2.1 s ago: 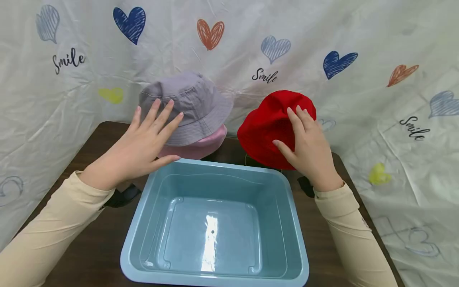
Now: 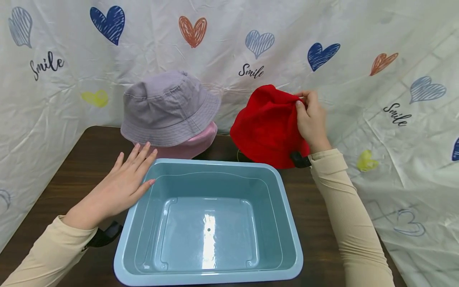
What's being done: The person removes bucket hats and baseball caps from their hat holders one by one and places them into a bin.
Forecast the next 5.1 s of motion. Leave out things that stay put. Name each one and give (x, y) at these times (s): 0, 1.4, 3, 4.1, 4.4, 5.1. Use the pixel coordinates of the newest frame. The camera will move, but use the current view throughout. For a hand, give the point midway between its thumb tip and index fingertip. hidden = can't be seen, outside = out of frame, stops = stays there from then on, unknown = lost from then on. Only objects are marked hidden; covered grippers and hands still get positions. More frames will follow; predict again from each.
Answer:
bright red bucket hat: (270, 126) (266, 121) (256, 143) (247, 160) stops
right hand: (305, 96) (296, 95) (259, 165) (238, 197) (236, 192) (232, 202)

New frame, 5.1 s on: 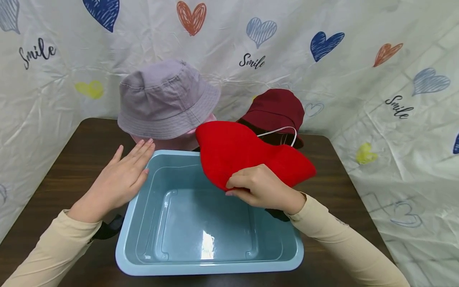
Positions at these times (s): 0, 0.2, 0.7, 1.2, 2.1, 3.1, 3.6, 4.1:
bright red bucket hat: (247, 155) (231, 165) (223, 172) (215, 179) (207, 199) (209, 220) stops
right hand: (233, 197) (232, 209) (226, 218) (221, 227) (211, 236) (221, 214) (230, 199) (236, 188)

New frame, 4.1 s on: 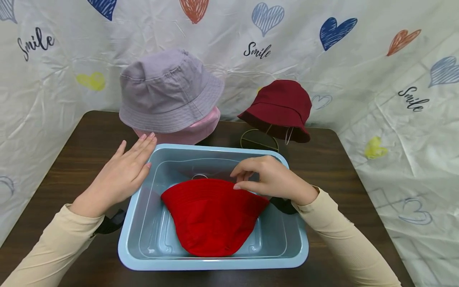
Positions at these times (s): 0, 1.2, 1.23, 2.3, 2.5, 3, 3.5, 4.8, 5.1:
right hand: (240, 184) (266, 160) (267, 159) (291, 139) (295, 135) (301, 126) (306, 118) (314, 99) (313, 95)

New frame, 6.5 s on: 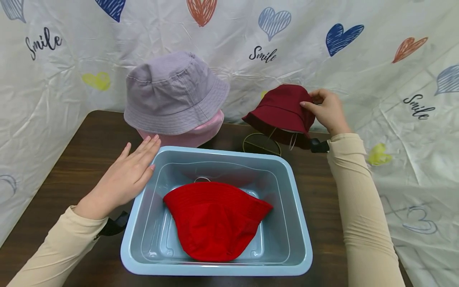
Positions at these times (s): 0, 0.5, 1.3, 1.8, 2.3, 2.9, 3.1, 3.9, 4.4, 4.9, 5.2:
maroon bucket hat: (283, 112) (283, 111) (285, 109) (300, 94) (296, 97) (296, 105) (302, 104) (312, 103) (325, 96) (300, 106) (287, 115)
right hand: (311, 99) (313, 97) (315, 91) (339, 81) (332, 80) (323, 93) (329, 92) (331, 91) (351, 89) (320, 104) (304, 115)

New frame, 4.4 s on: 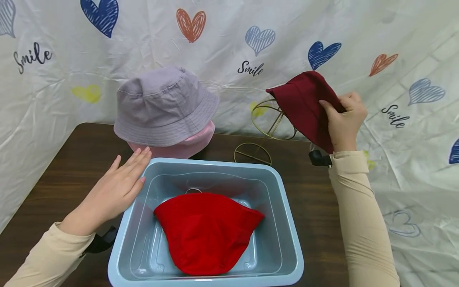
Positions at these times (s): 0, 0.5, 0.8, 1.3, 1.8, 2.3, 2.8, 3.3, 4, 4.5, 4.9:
maroon bucket hat: (308, 106) (285, 116) (274, 124) (273, 126) (275, 125) (295, 120) (288, 112) (275, 129) (261, 141) (258, 143) (258, 146)
right hand: (332, 100) (304, 114) (290, 124) (291, 121) (294, 119) (317, 106) (308, 112) (272, 152) (254, 184) (258, 162) (254, 171)

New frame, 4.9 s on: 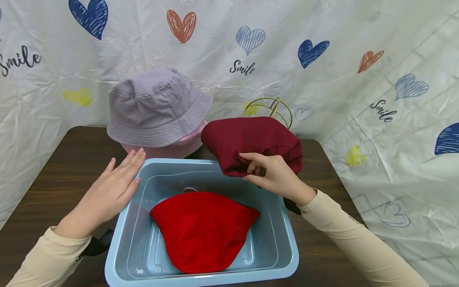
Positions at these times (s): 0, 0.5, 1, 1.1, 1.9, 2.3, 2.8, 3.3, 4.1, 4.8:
maroon bucket hat: (251, 143) (248, 153) (240, 153) (240, 154) (223, 170) (206, 175) (204, 187) (203, 204) (199, 217) (199, 217)
right hand: (248, 168) (249, 175) (248, 168) (244, 169) (200, 200) (190, 207) (188, 222) (183, 237) (225, 201) (236, 217)

